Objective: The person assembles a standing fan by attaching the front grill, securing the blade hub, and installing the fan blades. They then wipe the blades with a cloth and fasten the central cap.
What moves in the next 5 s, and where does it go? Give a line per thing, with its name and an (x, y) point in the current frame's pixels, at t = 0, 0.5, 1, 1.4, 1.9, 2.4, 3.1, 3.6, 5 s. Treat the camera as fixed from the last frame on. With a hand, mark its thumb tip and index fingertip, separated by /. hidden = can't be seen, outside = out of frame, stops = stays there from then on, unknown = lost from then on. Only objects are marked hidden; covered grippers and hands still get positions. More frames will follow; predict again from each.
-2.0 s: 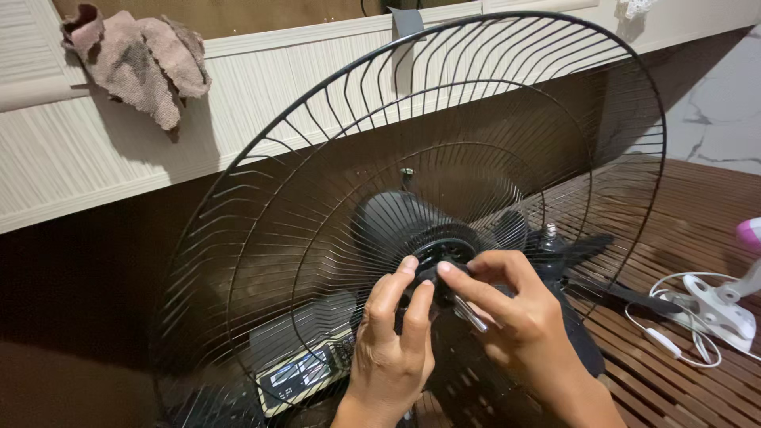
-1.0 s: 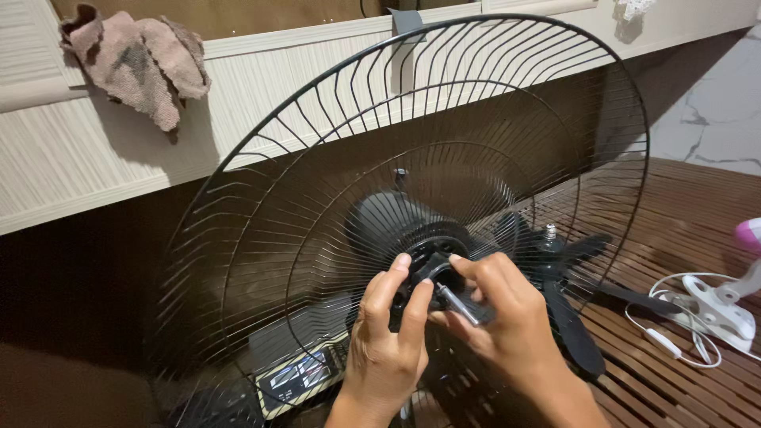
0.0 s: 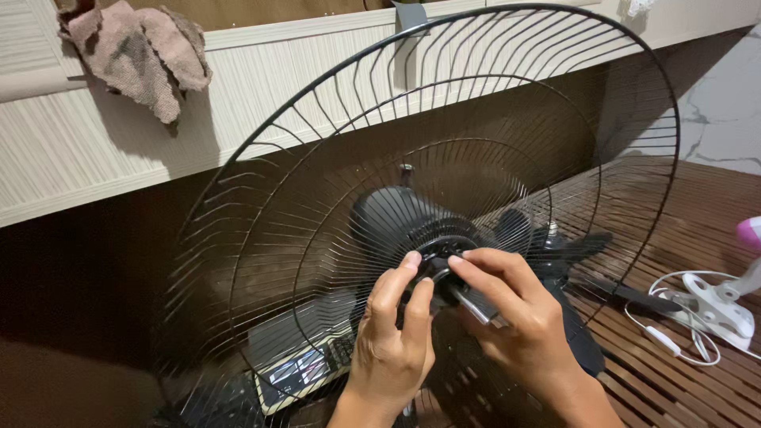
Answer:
black plastic locking nut: (441, 281) (442, 275) (441, 272) (437, 270) (438, 269) (436, 266) (425, 275) (433, 270) (433, 274)
black wire fan grill: (422, 239) (424, 236) (420, 238) (404, 234) (403, 236) (408, 238) (391, 242) (398, 241) (401, 240)
left hand: (421, 300)/(425, 279) (433, 304)/(429, 277) (429, 317)/(430, 254) (413, 294)/(412, 233) (412, 286)/(405, 236) (423, 279)/(421, 230) (423, 316)/(384, 260) (401, 310)/(395, 258) (418, 308)/(401, 255)
right hand: (462, 313)/(455, 262) (461, 302)/(452, 254) (462, 300)/(454, 250) (449, 301)/(447, 246) (445, 302)/(453, 246) (451, 302)/(449, 243) (438, 304)/(442, 249) (440, 303)/(447, 245) (451, 299)/(440, 248)

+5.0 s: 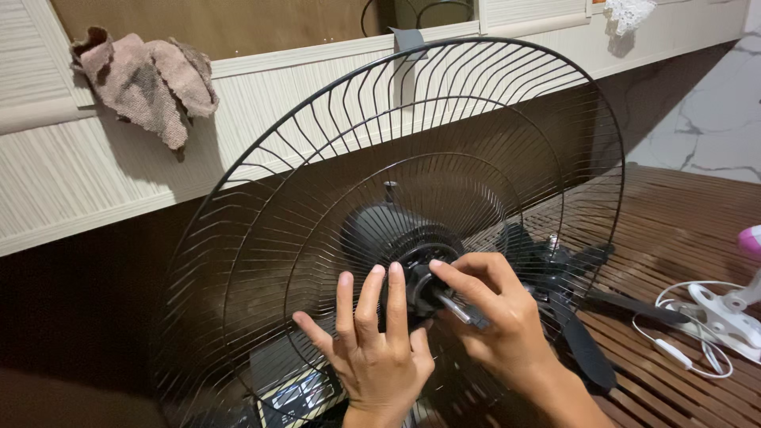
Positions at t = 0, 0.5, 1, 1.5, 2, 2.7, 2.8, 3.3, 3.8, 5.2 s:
left hand: (418, 323)/(399, 270) (402, 326)/(399, 272) (403, 328)/(400, 272) (417, 326)/(399, 272) (424, 323)/(398, 269) (402, 321)/(401, 267) (401, 323)/(399, 267) (408, 325)/(401, 268) (406, 320)/(408, 272) (400, 328)/(399, 271)
right hand: (450, 314)/(436, 263) (450, 309)/(429, 272) (448, 314)/(426, 272) (453, 307)/(430, 269) (442, 312)/(433, 259) (425, 310)/(445, 260) (420, 310)/(445, 259) (433, 311)/(428, 256) (424, 306)/(433, 251) (418, 317)/(451, 258)

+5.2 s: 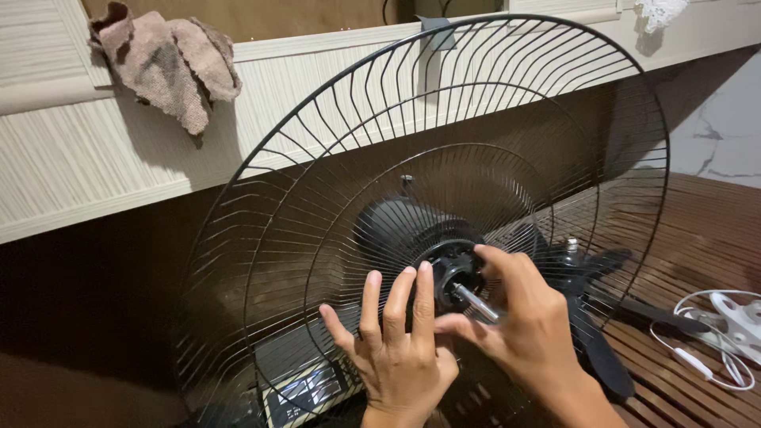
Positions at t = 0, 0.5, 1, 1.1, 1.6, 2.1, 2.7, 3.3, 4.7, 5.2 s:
left hand: (421, 329)/(424, 270) (430, 313)/(424, 269) (429, 327)/(425, 272) (422, 325)/(425, 271) (434, 317)/(425, 273) (422, 327)/(428, 279) (420, 312)/(415, 270) (432, 318)/(416, 271) (427, 319)/(417, 268) (433, 318)/(426, 269)
right hand: (442, 319)/(479, 259) (444, 302)/(483, 275) (447, 321)/(464, 262) (443, 311)/(475, 263) (444, 300)/(481, 301) (448, 310)/(477, 268) (438, 310)/(463, 262) (448, 328)/(485, 281) (434, 307)/(477, 258) (436, 297)/(479, 277)

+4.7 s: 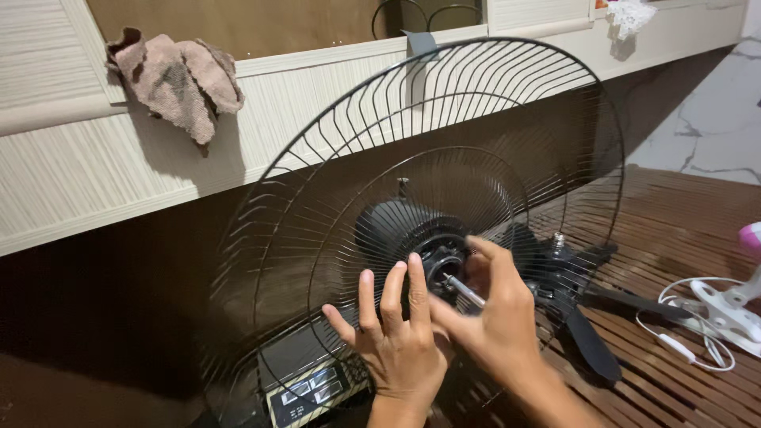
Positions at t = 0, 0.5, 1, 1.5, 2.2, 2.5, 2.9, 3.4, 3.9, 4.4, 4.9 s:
black plastic locking nut: (446, 275) (450, 269) (453, 274) (457, 268) (454, 267) (458, 263) stops
black wire fan grill: (420, 247) (426, 242) (433, 244) (437, 236) (433, 234) (439, 233) (442, 231) (442, 233) (439, 236) stops
left hand: (424, 307)/(413, 260) (429, 306)/(421, 260) (431, 307)/(427, 249) (431, 305)/(428, 244) (436, 303)/(426, 243) (438, 302)/(431, 243) (443, 302)/(430, 241) (444, 305)/(434, 241) (441, 305)/(432, 247) (437, 303)/(427, 242) (450, 307)/(434, 250)
right hand: (429, 294)/(467, 249) (431, 286)/(470, 266) (436, 282)/(466, 253) (444, 299)/(477, 243) (443, 285)/(473, 240) (442, 271)/(473, 242) (462, 294)/(465, 239) (458, 289)/(466, 242) (441, 280)/(489, 262) (436, 280)/(478, 248) (447, 293)/(480, 251)

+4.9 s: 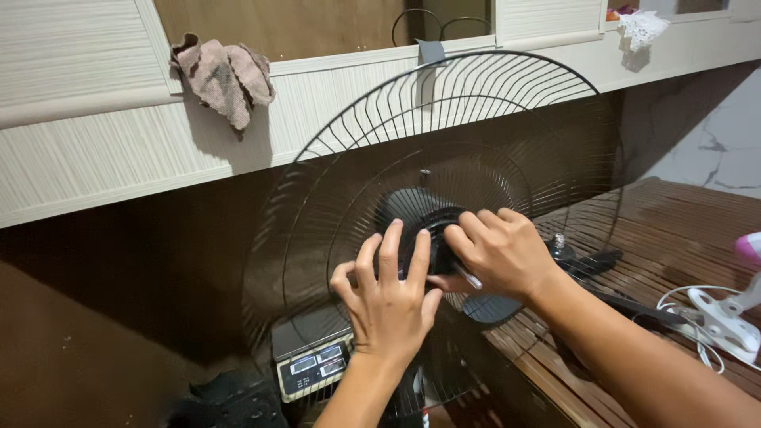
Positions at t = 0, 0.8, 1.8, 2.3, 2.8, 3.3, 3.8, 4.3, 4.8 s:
left hand: (438, 291)/(423, 236) (409, 224)/(432, 172) (429, 223)/(439, 185) (432, 212)/(443, 201) (435, 206)/(439, 194) (427, 205)/(434, 195) (425, 208)/(434, 197) (420, 205)/(424, 203) (425, 212)/(427, 200)
right hand: (435, 277)/(466, 241) (430, 276)/(474, 253) (426, 277)/(466, 233) (435, 280)/(464, 242) (427, 266)/(468, 234) (449, 267)/(438, 239) (424, 270)/(449, 239) (419, 266)/(460, 239) (441, 278)/(438, 238)

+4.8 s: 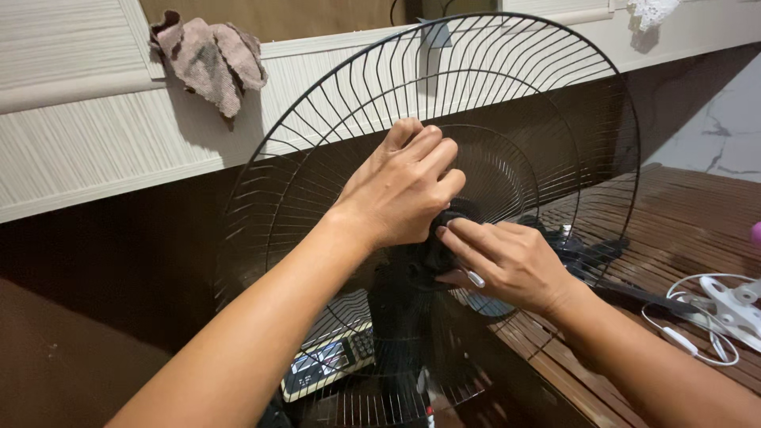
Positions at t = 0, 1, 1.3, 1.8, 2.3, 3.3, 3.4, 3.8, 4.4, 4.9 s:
left hand: (431, 204)/(433, 191) (438, 199)/(436, 192) (439, 213)/(442, 194) (436, 196)/(444, 190) (438, 200)/(442, 196) (439, 203)/(451, 197) (436, 200)/(445, 197) (432, 201)/(444, 198) (437, 198)/(445, 198) (439, 203)/(444, 204)
right hand: (448, 275)/(445, 232) (450, 280)/(448, 232) (445, 279)/(451, 232) (438, 280)/(459, 230) (431, 276)/(462, 230) (434, 279)/(461, 233) (434, 280)/(462, 233) (431, 274)/(465, 230) (425, 259)/(470, 234) (430, 261)/(467, 234)

